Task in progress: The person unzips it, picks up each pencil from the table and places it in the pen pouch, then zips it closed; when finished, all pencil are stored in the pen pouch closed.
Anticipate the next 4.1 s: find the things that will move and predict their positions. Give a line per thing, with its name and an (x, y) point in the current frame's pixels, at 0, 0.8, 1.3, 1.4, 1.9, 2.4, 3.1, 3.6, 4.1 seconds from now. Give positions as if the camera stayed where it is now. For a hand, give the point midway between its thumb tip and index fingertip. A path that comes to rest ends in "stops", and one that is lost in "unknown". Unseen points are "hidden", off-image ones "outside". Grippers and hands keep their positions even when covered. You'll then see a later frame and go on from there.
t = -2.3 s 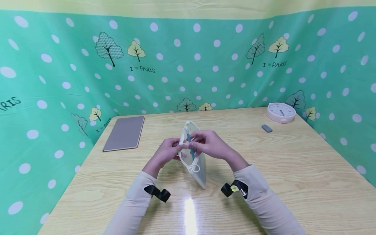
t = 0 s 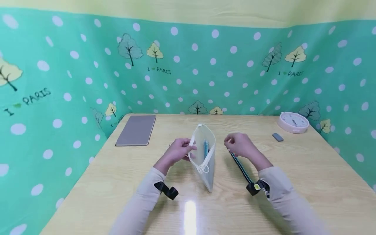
light blue pencil: (241, 168) (242, 168) (232, 142) (231, 138) (238, 124) (227, 124) (213, 135) (209, 139) (210, 140)
right hand: (224, 143) (236, 159) (235, 131) (235, 123) (243, 112) (230, 118) (213, 125) (208, 131) (207, 132)

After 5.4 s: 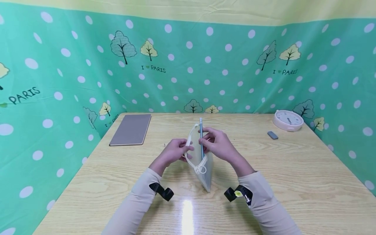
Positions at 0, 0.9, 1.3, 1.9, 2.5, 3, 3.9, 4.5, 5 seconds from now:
light blue pencil: (201, 140) (205, 141) (204, 142) (204, 149) hidden hidden hidden hidden hidden
dark blue pencil: (233, 168) (233, 168) (233, 168) (233, 168) (233, 168) (234, 169) (221, 125) (217, 127) (208, 133)
right hand: (197, 137) (201, 142) (200, 140) (205, 134) (217, 131) (225, 157) (224, 117) (221, 118) (208, 122)

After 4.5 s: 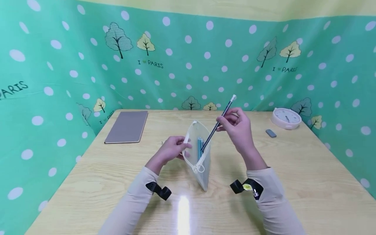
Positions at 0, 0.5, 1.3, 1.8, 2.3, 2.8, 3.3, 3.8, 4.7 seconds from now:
translucent zip pen pouch: (198, 155) (198, 155) (197, 156) (198, 156) (199, 157) (199, 157) (200, 157) (198, 156) (202, 144)
dark blue pencil: (217, 125) (208, 132) (203, 136) (203, 136) (203, 142) (206, 141) (207, 142) (206, 152) hidden
left hand: (188, 145) (188, 145) (187, 143) (186, 142) (187, 143) (186, 142) (186, 143) (187, 142) (188, 137)
right hand: (221, 116) (208, 120) (201, 129) (198, 135) (199, 144) (201, 142) (202, 147) (200, 147) (197, 158)

